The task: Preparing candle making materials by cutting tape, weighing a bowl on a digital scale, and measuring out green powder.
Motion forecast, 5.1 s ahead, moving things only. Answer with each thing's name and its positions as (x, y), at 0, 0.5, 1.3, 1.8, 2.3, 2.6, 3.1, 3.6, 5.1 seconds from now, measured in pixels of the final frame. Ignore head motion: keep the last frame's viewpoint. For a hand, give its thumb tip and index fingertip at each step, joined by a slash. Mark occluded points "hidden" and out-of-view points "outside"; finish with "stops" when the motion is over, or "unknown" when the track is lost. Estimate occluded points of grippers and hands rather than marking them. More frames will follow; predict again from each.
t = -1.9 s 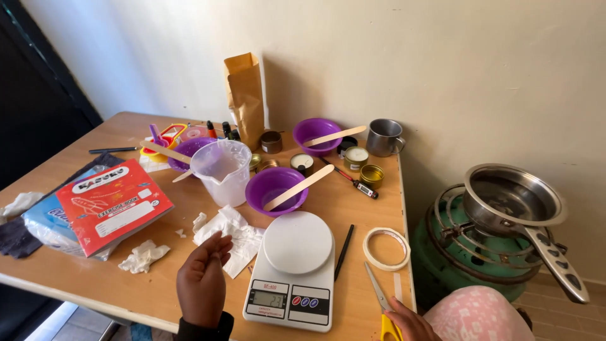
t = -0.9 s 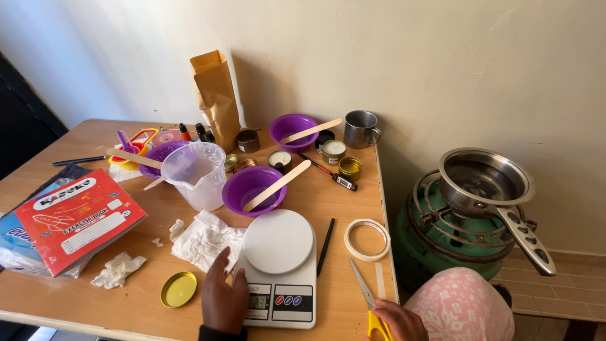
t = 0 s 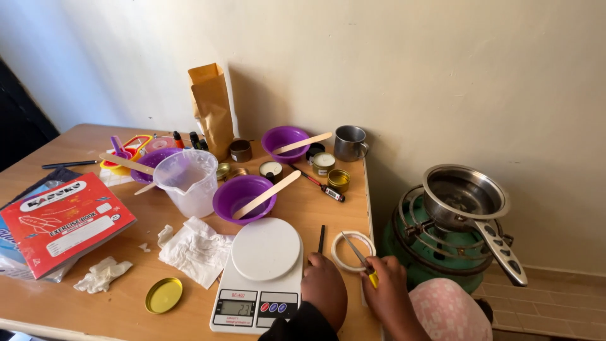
yellow-handled scissors: (366, 266) (374, 287) (349, 317) (349, 311) (359, 270) (349, 254) (342, 251) (342, 251) (316, 223)
roll of masking tape: (353, 251) (358, 263) (142, 262) (145, 262) (151, 266) stops
black pen: (321, 242) (316, 248) (104, 253) (103, 256) (134, 257) (150, 248) (149, 255) stops
white digital scale: (262, 275) (262, 275) (262, 275) (262, 275) (262, 275) (262, 275) (262, 275) (269, 275) (300, 288)
left hand: (333, 282)/(318, 257) (326, 279)/(325, 284) (126, 262)/(134, 290) (138, 266)/(118, 281) (124, 277)/(120, 272) (137, 263)/(130, 275) (241, 270)/(222, 256) (238, 271)/(226, 261) (263, 295)/(263, 267)
right hand: (365, 277)/(365, 263) (366, 296)/(365, 285) (356, 327)/(352, 300) (347, 324)/(348, 300) (358, 281)/(360, 261) (345, 263)/(349, 250) (307, 289)/(313, 265) (305, 298)/(308, 271) (338, 235)/(336, 227)

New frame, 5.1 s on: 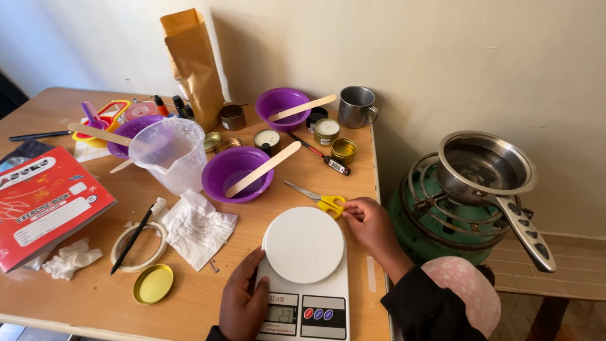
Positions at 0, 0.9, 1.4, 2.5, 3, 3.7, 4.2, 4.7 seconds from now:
yellow-handled scissors: (320, 200) (316, 188) stops
white digital scale: (303, 272) (325, 274) stops
left hand: (263, 281)/(262, 251) (287, 206)/(270, 217) (316, 212)/(317, 204) (309, 201)/(315, 207) (309, 200)/(312, 214) (305, 197)/(310, 206) stops
right hand: (345, 213)/(342, 205) (390, 262)/(383, 256) (377, 265)/(375, 247) (373, 259)/(375, 257) (373, 250)/(382, 241) (376, 265)/(380, 241) (377, 279)/(379, 245) (377, 250)/(376, 252)

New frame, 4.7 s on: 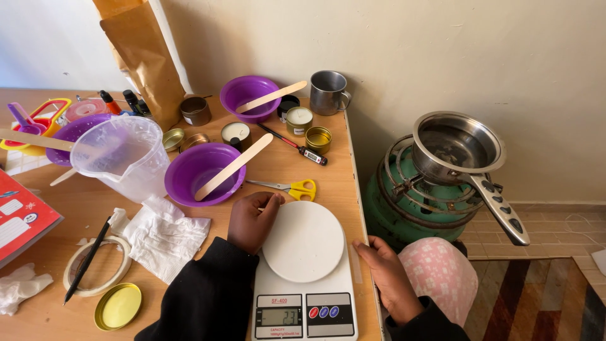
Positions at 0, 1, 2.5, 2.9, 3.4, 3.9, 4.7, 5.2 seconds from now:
purple plastic bowl: (205, 174) (205, 174) (305, 225) stops
wooden stirring stick: (234, 167) (234, 167) (316, 268) (319, 261) stops
left hand: (277, 196)/(283, 203) (249, 191)/(260, 204) (265, 228)/(264, 251) (237, 194)/(243, 232) (254, 199)/(256, 225) (246, 197)/(254, 215) (243, 194)/(252, 203) (253, 199)/(259, 199)
right hand: (356, 242)/(355, 243) (364, 264)/(360, 253) (372, 263)/(366, 253) (366, 268)/(359, 263) (364, 268)/(358, 257) (365, 281)/(354, 277) (346, 306)/(352, 310) (359, 294)/(355, 299)

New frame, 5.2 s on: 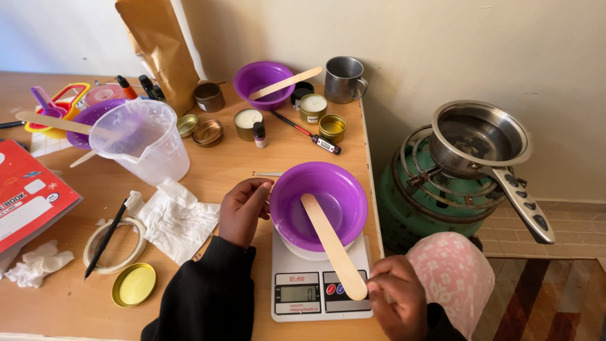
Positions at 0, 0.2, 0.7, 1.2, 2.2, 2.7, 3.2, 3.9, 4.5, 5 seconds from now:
wooden stirring stick: (333, 246) (333, 246) (338, 262) (337, 254) stops
clear plastic measuring jug: (140, 142) (140, 142) (140, 142) (140, 142) (140, 142) (125, 138) (115, 138) (109, 158) (33, 185) (33, 185)
brown paper pouch: (161, 52) (161, 52) (161, 52) (161, 52) (161, 52) (161, 52) (161, 52) (161, 52) (159, 38) (131, 52)
left hand: (267, 186)/(274, 186) (271, 189)/(281, 194) (278, 199)/(277, 205) (268, 187)/(273, 208) (201, 163)/(203, 146) (185, 153)/(162, 152) (183, 152)/(185, 147) (54, 192)/(82, 171) (144, 36)/outside unknown
right hand: (373, 284)/(369, 290) (383, 276)/(371, 281) (381, 274)/(370, 281) (380, 274)/(372, 284) (385, 277)/(374, 285) (384, 274)/(373, 286) (385, 273)/(373, 285) (389, 276)/(378, 287) (385, 267)/(375, 283) (390, 259)/(379, 276)

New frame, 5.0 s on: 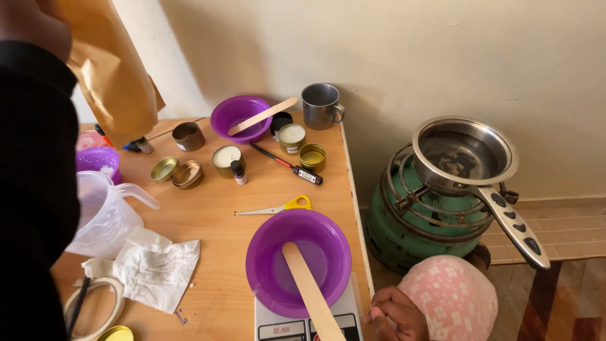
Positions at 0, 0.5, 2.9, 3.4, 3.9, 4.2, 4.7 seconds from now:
brown paper pouch: (90, 122) (20, 171) hidden outside (192, 308) (201, 308) (194, 304)
right hand: (375, 306)/(366, 324) (399, 298)/(392, 319) unknown

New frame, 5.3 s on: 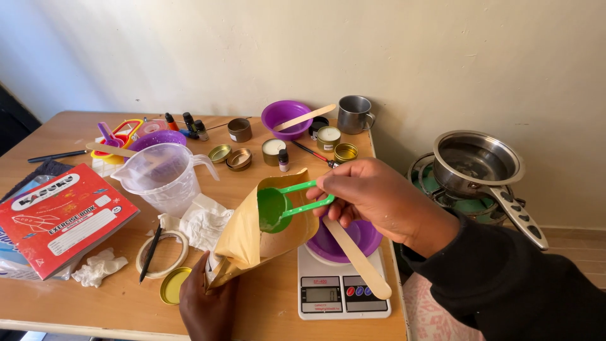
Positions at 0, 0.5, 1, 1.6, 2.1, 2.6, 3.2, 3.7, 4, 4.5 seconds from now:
wooden stirring stick: (357, 258) (357, 258) (357, 258) (357, 258) (366, 267) (314, 255) (274, 246) stops
brown paper pouch: (258, 232) (245, 225) (211, 211) (201, 219) stops
green measuring scoop: (284, 207) (340, 176) (375, 201) (391, 203) (409, 210) (393, 215) (396, 216) (388, 217) (394, 221) (377, 216)
left hand: (235, 275)/(204, 254) (235, 270)/(205, 255) (236, 266)/(213, 268) (291, 303)/(260, 302) (379, 301)/(383, 292) unknown
right hand: (322, 181)/(310, 200) (397, 159)/(373, 174) (423, 199)/(404, 205) (442, 205)/(420, 210) (462, 214)/(440, 217) (445, 219)/(423, 223) (447, 222)/(429, 223) (439, 222)/(419, 224) (447, 226)/(424, 228) (426, 219)/(405, 222)

